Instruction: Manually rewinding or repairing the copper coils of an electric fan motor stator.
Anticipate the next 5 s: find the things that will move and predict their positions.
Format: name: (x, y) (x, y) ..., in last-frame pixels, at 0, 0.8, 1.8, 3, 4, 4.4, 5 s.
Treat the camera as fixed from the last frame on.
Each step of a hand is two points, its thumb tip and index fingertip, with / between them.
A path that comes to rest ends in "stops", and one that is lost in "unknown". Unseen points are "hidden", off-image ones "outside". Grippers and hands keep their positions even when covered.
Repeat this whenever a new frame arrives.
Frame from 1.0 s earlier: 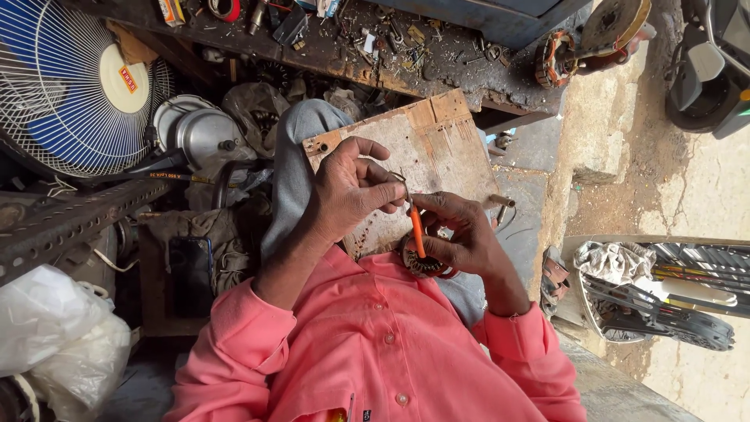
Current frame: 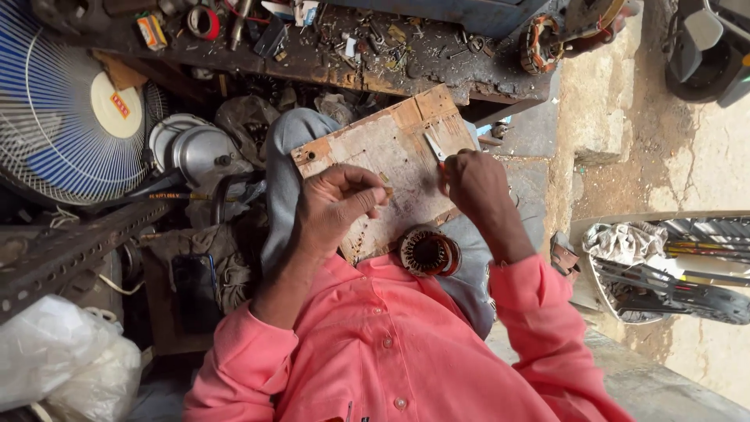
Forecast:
orange-handled scissors: (443, 161) (451, 146) stops
small insulation strip: (388, 191) hidden (463, 259) hidden hidden hidden hidden
left hand: (379, 194)/(378, 185) (418, 217)/(415, 205) (425, 251)/(447, 204) (448, 250)/(466, 227) (444, 251)/(460, 228) (445, 252)/(458, 229) (442, 245)/(458, 225)
right hand: (447, 174)/(454, 184) (428, 224)/(425, 209) (476, 260)/(478, 254) (456, 264)/(464, 254) (447, 258)/(458, 253) (449, 264)/(457, 249) (447, 270)/(449, 253)

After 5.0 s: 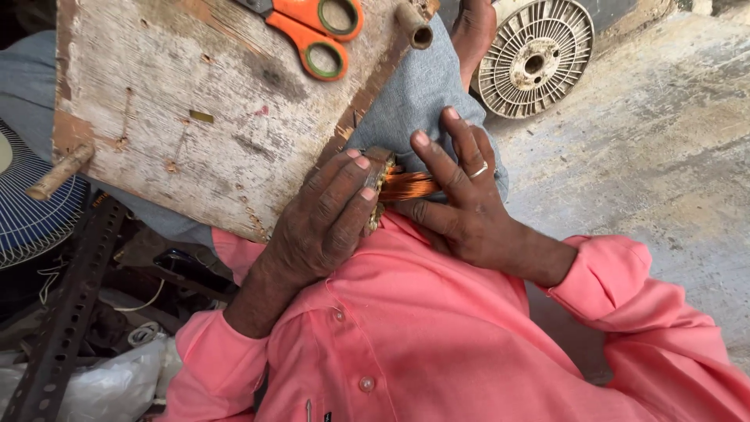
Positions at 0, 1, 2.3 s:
motor stator with copper coils: (387, 186) (395, 228) (399, 231)
left hand: (371, 204)/(367, 189) (395, 268)/(381, 184) (369, 227)/(376, 221)
right hand: (403, 218)/(394, 198) (443, 248)/(458, 232) (429, 244)/(419, 208)

